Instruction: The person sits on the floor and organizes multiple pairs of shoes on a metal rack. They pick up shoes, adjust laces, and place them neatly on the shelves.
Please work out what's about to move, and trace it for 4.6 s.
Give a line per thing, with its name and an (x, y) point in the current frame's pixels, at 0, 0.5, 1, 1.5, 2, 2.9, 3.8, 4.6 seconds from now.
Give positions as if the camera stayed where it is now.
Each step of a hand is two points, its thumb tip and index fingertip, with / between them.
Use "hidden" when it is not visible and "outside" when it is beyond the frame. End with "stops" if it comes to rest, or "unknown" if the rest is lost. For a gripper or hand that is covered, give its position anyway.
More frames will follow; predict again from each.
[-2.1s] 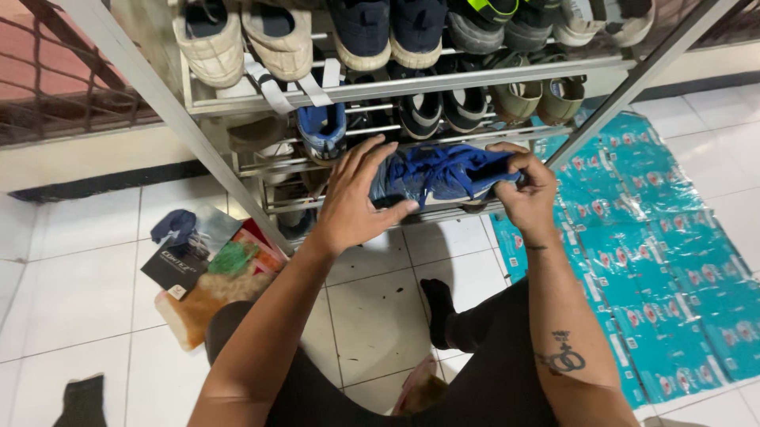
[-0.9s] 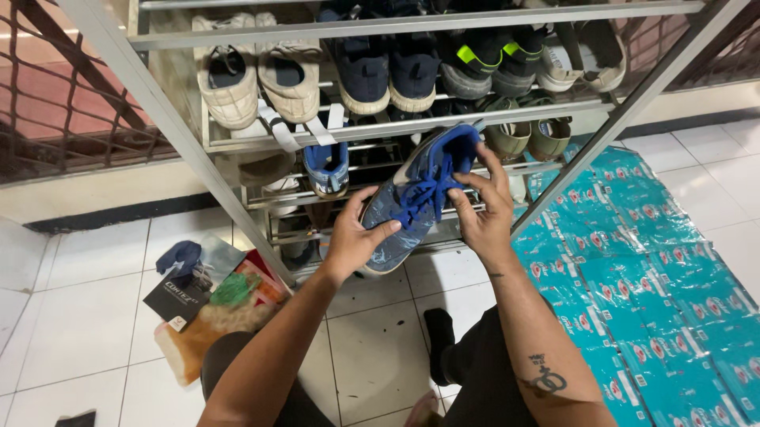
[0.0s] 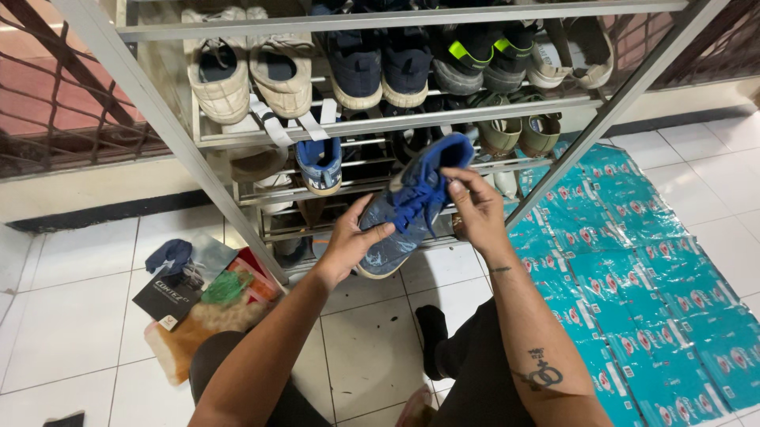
blue sneaker with blue laces: (413, 204) (408, 197) (412, 198) (417, 213) (416, 204) (410, 235) (411, 229) (414, 229)
left hand: (393, 228)/(385, 196) (389, 221)/(381, 196) (391, 222)/(382, 195) (398, 233)/(383, 198) (399, 230)/(385, 198) (397, 216)/(389, 208) (392, 203)/(393, 204) (383, 204)/(387, 209)
right hand: (450, 187)/(446, 179) (442, 189)/(449, 170) (461, 178)/(466, 172) (437, 190)/(445, 183) (428, 198)/(444, 181) (414, 218)/(420, 200) (424, 195)/(426, 192) (459, 183)/(447, 186)

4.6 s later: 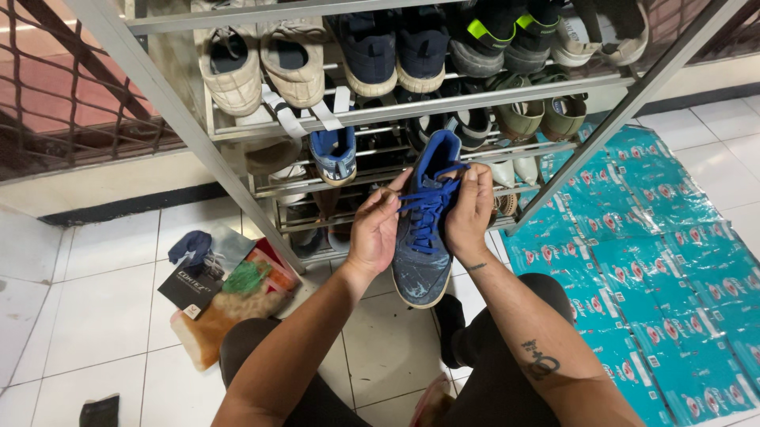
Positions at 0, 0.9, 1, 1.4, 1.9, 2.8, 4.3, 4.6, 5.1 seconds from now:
blue sneaker with blue laces: (425, 222) (415, 213) (411, 209) (401, 198) (395, 191) (389, 186) (412, 198) (426, 166) (403, 149)
left hand: (393, 197)/(396, 202) (373, 182)/(379, 187) (368, 179)/(376, 183) (374, 174)/(377, 177) (364, 164)/(372, 165) (358, 161)/(360, 168) (368, 213)/(358, 177) (375, 190)/(354, 148) (364, 187)/(347, 152)
right hand: (471, 172)/(459, 176) (448, 156)/(454, 149) (445, 151)/(451, 144) (429, 140)/(432, 133) (424, 129)/(422, 121) (424, 129)/(420, 128) (471, 166)/(474, 163) (492, 172)/(483, 170) (433, 175)/(435, 158)

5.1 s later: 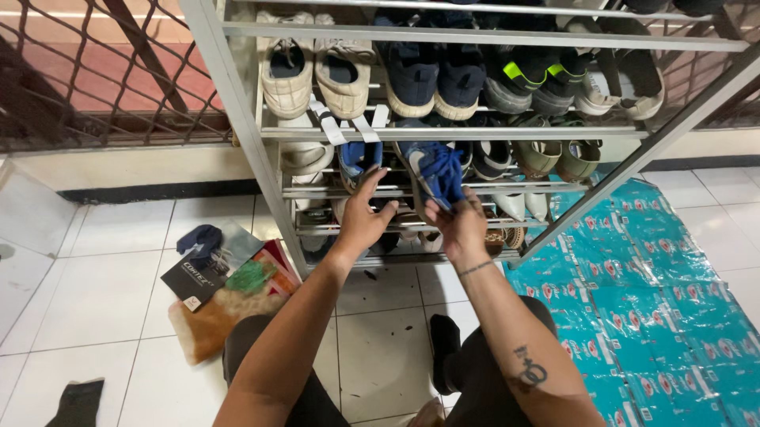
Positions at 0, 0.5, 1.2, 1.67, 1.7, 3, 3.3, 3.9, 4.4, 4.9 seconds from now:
blue sneaker with blue laces: (435, 173) (412, 158) (403, 148) (414, 149) stops
left hand: (395, 203)/(385, 168) (367, 193)/(359, 163) (367, 185)/(345, 153) (367, 178)/(349, 152) (370, 179)/(352, 154) (391, 181)/(385, 177) (325, 182)/(320, 185) (337, 184)/(330, 175) (374, 189)/(358, 158) (401, 193)/(397, 171)
right hand: (459, 201)/(462, 186) (421, 176)/(429, 163) (402, 170)/(415, 151) (414, 179)/(426, 152) (417, 179)/(431, 152) (433, 177)/(444, 173) (371, 198)/(376, 191) (379, 187)/(380, 181) (418, 185)/(421, 160) (475, 174)/(504, 154)

